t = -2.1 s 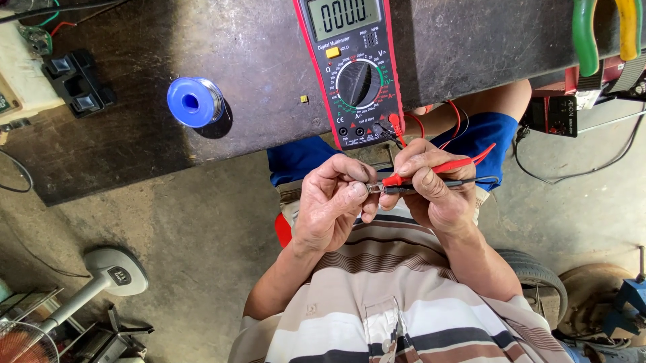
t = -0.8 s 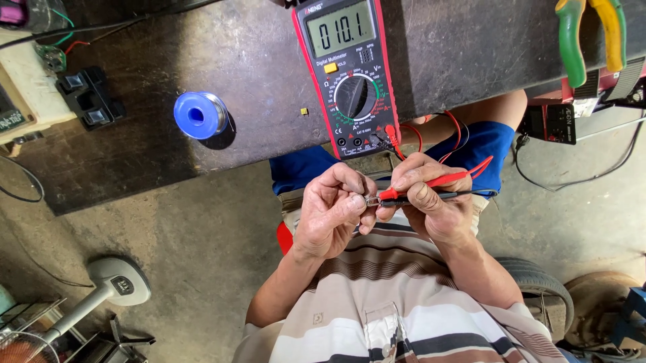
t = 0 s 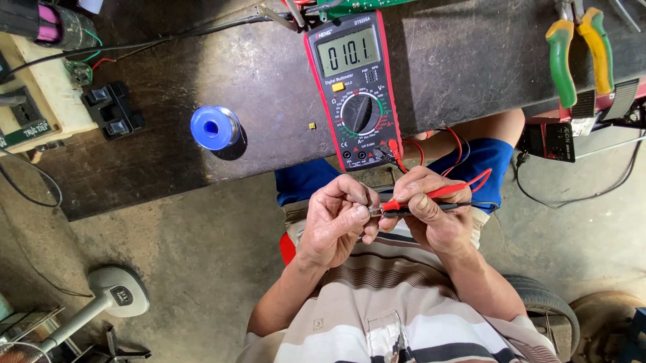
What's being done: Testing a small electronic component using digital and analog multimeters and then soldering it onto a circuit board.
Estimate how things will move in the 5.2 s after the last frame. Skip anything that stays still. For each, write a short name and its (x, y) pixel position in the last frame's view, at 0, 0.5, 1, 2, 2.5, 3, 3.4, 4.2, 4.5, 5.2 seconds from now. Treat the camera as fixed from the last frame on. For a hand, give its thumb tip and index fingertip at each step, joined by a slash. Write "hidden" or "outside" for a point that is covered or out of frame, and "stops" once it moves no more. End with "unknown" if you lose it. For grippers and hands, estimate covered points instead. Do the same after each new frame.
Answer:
tiny gray electronic component: (372, 211) (372, 212) (373, 213) hidden hidden (289, 133) stops
small yellow capacitor: (312, 125) (312, 125) (312, 125) (312, 125) (312, 123) (344, 170) (367, 204) (368, 216) (368, 216) (318, 174)
left hand: (365, 212)/(362, 202) (365, 213)/(361, 202) (366, 215)/(362, 203) (285, 152)/(292, 145) (302, 124)/(304, 119) (325, 177)/(323, 173) (359, 205)/(359, 194) (362, 216)/(356, 203) (363, 216)/(355, 204) (256, 140)/(265, 128)
right hand: (399, 205)/(406, 204) (404, 206)/(409, 204) (407, 205)/(408, 203) (425, 197)/(416, 201) (425, 197)/(414, 198) (427, 197)/(413, 197) (404, 201)/(403, 204) (402, 199)/(399, 217) (403, 197)/(397, 223) (429, 201)/(412, 200)

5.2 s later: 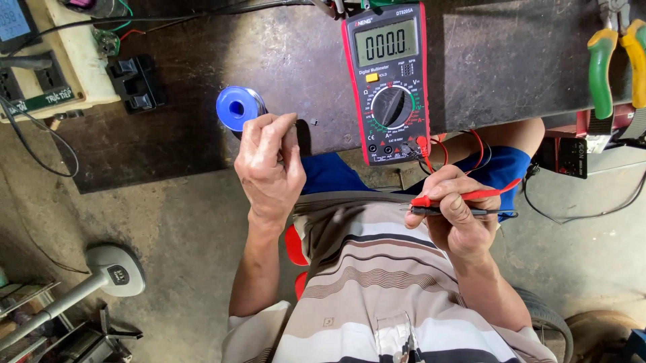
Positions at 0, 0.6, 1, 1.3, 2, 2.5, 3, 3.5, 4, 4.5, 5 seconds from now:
pair of red and black digital multimeter probes: (454, 204) (450, 206) (442, 206) (439, 207) stops
tiny gray electronic component: (314, 122) (355, 169) (381, 198) (384, 206) (384, 209) (383, 208) (378, 204) (380, 206) (382, 210) stops
small yellow capacitor: (335, 163) (292, 119) stops
left hand: (282, 127)/(294, 115) (328, 152)/(330, 146) (377, 201)/(372, 190) (379, 206)/(378, 195) (377, 209)/(377, 199) (378, 208)/(377, 200) (373, 201)/(373, 196) (372, 204)/(377, 198) (375, 211)/(377, 202) (375, 212)/(376, 203) (377, 214)/(380, 207)
right hand: (452, 202)/(433, 201) (445, 204)/(429, 202) (427, 204)/(422, 205) (420, 199)/(419, 204) (446, 199)/(419, 203) (421, 189)/(418, 212) (422, 195)/(418, 209) (428, 201)/(422, 207) (420, 201)/(414, 206) (430, 194)/(411, 202) (417, 192)/(423, 211)

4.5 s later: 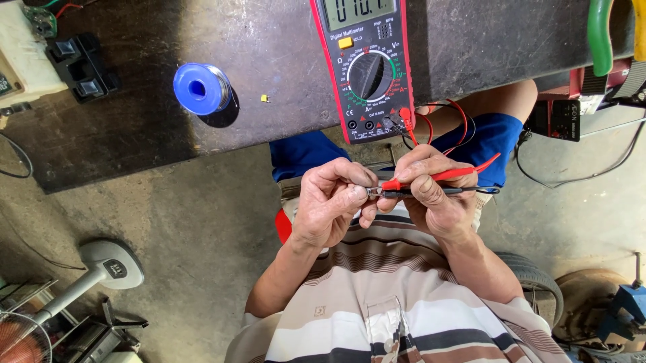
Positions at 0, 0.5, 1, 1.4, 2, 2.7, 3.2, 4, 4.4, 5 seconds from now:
red digital multimeter: (364, 61) (364, 61) (364, 61) (364, 61) (364, 61) (364, 61) (364, 61) (376, 30) (394, 28) (394, 28)
pair of red and black digital multimeter probes: (427, 186) (428, 185) (472, 167) (531, 28) outside stops
tiny gray electronic component: (370, 192) (371, 193) (342, 157) (317, 127) (276, 77) stops
left hand: (362, 193)/(363, 184) (364, 196)/(366, 188) (304, 144)/(310, 137) (281, 96)/(281, 85) (360, 84)/(379, 71) (346, 87)/(383, 89) (363, 74)/(386, 75) (388, 76)/(377, 53) (342, 88)/(338, 62) (198, 94)/(182, 94)
right hand: (419, 170)/(400, 180) (406, 169)/(412, 189) (473, 157)/(450, 162) outside/(516, 3) outside (501, 27)/outside (474, 41)/(472, 4) (407, 40)/(417, 22) (461, 14)/outside (283, 101)/(282, 97)

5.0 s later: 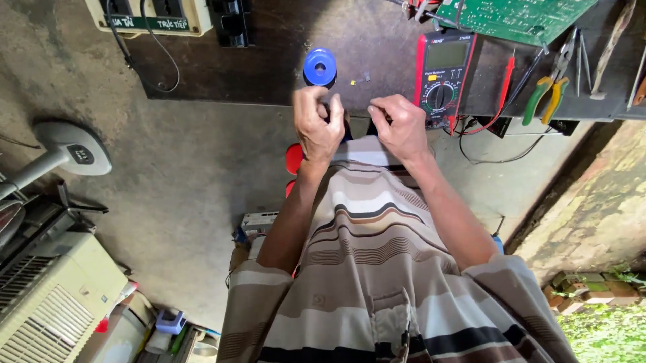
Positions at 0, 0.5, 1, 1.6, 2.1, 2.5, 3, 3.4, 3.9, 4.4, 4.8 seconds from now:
red digital multimeter: (441, 81) (441, 81) (441, 81) (441, 81) (452, 86) (457, 87) (465, 84) (465, 84) (449, 106) (367, 150) (442, 141)
pair of red and black digital multimeter probes: (515, 79) (515, 79) (515, 79) (515, 79) (515, 79) (515, 79) (515, 79) (515, 79) (507, 98) (462, 138) (460, 143)
small yellow capacitor: (352, 83) (352, 83) hidden hidden hidden (402, 80) stops
blue spool of solder wire: (320, 69) (334, 94) (346, 31) stops
left hand: (336, 94)/(328, 93) (348, 103)/(326, 81) (361, 58)/(332, 25) (311, 56)/(316, 55) (347, 72)/(350, 67) (335, 82)/(338, 77) (366, 70)/(365, 68) (422, 112)/(413, 107) (441, 142)/(430, 145) (371, 169)/(360, 161) (424, 160)/(420, 160)
right hand: (373, 105)/(372, 102) (361, 92)/(362, 78) (372, 80)/(368, 77) (377, 77)/(376, 74) (400, 78)/(399, 73) (410, 82)/(414, 72) (426, 122)/(426, 119) (512, 101)/(530, 101) (512, 109)/(516, 104) (460, 148)/(466, 142) (455, 156)/(461, 148)

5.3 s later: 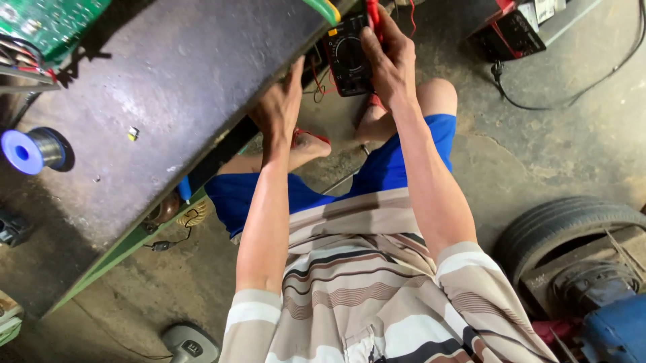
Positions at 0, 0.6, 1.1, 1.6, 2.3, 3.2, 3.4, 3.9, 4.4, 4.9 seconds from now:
red digital multimeter: (350, 55) (392, 9) hidden hidden hidden hidden hidden hidden hidden hidden
gray analog multimeter: hidden hidden (280, 158) (262, 211) (162, 139) (154, 101) stops
red-tipped analog multimeter probe: hidden hidden hidden hidden (351, 130) (177, 258) (108, 279) (80, 247) stops
black analog multimeter probe: hidden hidden hidden hidden (363, 132) (233, 272) (190, 257) (98, 205) (93, 198) (94, 198)
left hand: (301, 57)/(277, 60) (282, 104)/(282, 86) (305, 164)/(289, 174) (284, 232)/(255, 215) (150, 160)/(116, 133) (192, 267)/(190, 259) (120, 262)/(108, 256) (90, 235)/(64, 224) stops
right hand: (365, 31)/(373, 1) outside (364, 34)/(360, 33) (331, 76)/(327, 76) (353, 160)/(352, 156) (225, 281)/(234, 278) (179, 269)/(169, 235) (114, 213)/(99, 200) (109, 206)/(93, 192) (114, 205)/(97, 195)

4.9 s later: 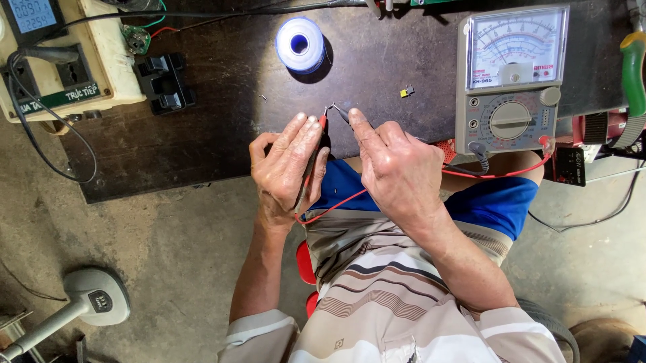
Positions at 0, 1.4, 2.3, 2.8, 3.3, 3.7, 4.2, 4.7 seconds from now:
red-tipped analog multimeter probe: (312, 154) (319, 161) (318, 158) (298, 154) outside (290, 85) (252, 228) outside
blue-handled soldering iron: hidden hidden hidden hidden hidden outside (263, 161) outside
left hand: (327, 148)/(323, 127) (334, 154)/(328, 133) (334, 153)/(330, 132) (321, 147)/(316, 124) outside outside (289, 226)/(272, 220) (238, 229)/(236, 225)
right hand: (364, 136)/(352, 118) (358, 126)/(344, 105) (369, 142)/(360, 124) (369, 143)/(358, 122) (371, 147)/(361, 130) (359, 148)/(358, 117) (369, 142)/(363, 126) (371, 148)/(362, 124)

